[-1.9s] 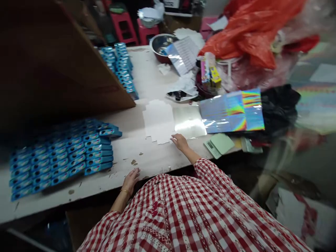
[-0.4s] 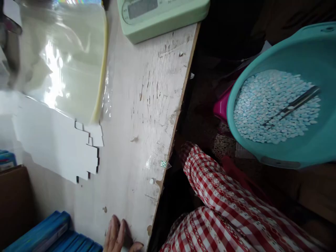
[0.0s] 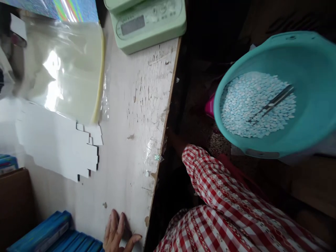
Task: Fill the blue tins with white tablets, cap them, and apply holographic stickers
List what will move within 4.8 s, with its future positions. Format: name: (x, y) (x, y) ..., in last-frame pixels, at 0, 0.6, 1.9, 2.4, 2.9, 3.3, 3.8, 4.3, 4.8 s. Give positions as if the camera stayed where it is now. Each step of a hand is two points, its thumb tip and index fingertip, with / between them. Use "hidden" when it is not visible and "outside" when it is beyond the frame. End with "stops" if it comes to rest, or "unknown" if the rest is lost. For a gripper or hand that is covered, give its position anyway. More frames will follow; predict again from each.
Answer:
handful of small blue and silver tins: hidden hidden (102, 200) outside outside outside outside outside outside
left hand: (133, 231)/(122, 217) (145, 222)/(135, 199) outside unknown

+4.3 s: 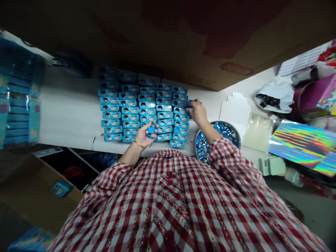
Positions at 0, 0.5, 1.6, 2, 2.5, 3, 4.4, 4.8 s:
handful of small blue and silver tins: (152, 130) (157, 131) (167, 127) (166, 124) (167, 123) (156, 121) (154, 124) (156, 121)
left hand: (152, 122)/(155, 122) (158, 123)/(161, 124) (170, 121)/(173, 120) (168, 118)/(171, 117) (169, 116)/(170, 116) (158, 114)/(159, 114) (155, 115)/(156, 115) (156, 113)/(159, 110)

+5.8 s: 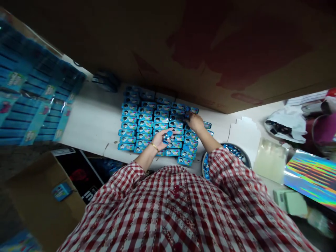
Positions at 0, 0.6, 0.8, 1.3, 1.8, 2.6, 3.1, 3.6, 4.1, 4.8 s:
handful of small blue and silver tins: (168, 137) (168, 140) (168, 137) (170, 137) (170, 139) (169, 142) (169, 147) (165, 151) (163, 155) (165, 157)
left hand: (169, 130)/(173, 128) (170, 134)/(173, 133) (168, 132)/(172, 130) (170, 131)/(172, 129) (170, 133)/(172, 132) (170, 138)/(172, 133) (171, 146)/(175, 138) (169, 149)/(172, 141) (166, 153)/(171, 148) (167, 157)/(172, 148)
right hand: (183, 119)/(184, 114) (189, 127)/(190, 122) (188, 127)/(189, 119) (179, 136)/(176, 136) (186, 132)/(187, 125) (189, 139)/(188, 137) (186, 139)/(187, 132) (172, 145)/(168, 143) (187, 151)/(186, 149) (172, 153)/(171, 149)

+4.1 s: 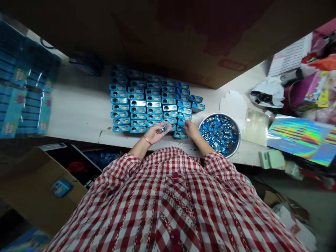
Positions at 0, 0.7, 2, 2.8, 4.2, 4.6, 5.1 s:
handful of small blue and silver tins: (161, 130) (163, 132) (157, 137) (150, 137) hidden hidden hidden
left hand: (163, 128)/(167, 123) (165, 131)/(168, 124) (158, 128)/(163, 128) (148, 127)/(155, 126) (156, 121)/(161, 123) (147, 128)/(152, 128) (164, 124)/(167, 126)
right hand: (183, 126)/(182, 125) (169, 128)/(168, 125) (162, 137)/(157, 134) (166, 128)/(166, 122) (164, 119)/(165, 114) (169, 120)/(169, 114) (206, 134)/(208, 131)

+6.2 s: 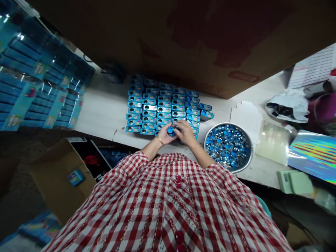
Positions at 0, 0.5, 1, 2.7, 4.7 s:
handful of small blue and silver tins: (171, 130) (162, 129) (156, 127) (156, 132) (158, 119)
left hand: (172, 123)/(175, 124) (164, 123)/(166, 123) (160, 121)/(160, 120) (158, 128)/(160, 122) (156, 110)/(161, 113)
right hand: (173, 129)/(172, 124) (177, 118)/(175, 117) (175, 121)/(176, 115) (172, 115)/(172, 111) (174, 108)/(175, 103)

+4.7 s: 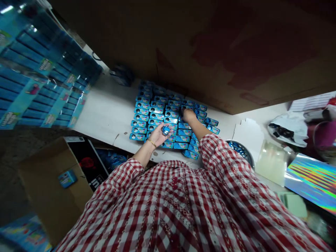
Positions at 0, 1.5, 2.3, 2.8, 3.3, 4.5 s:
handful of small blue and silver tins: (165, 131) (176, 138) (171, 138) (171, 135) (165, 133) (163, 129)
left hand: (165, 122)/(169, 124) (176, 134)/(178, 133) (172, 134)/(173, 133) (171, 134)/(173, 131) (166, 130)/(167, 127) (163, 123)/(167, 122)
right hand: (182, 119)/(182, 114) (201, 132)/(200, 129) (196, 131)/(195, 129) (193, 122)/(191, 120) unknown

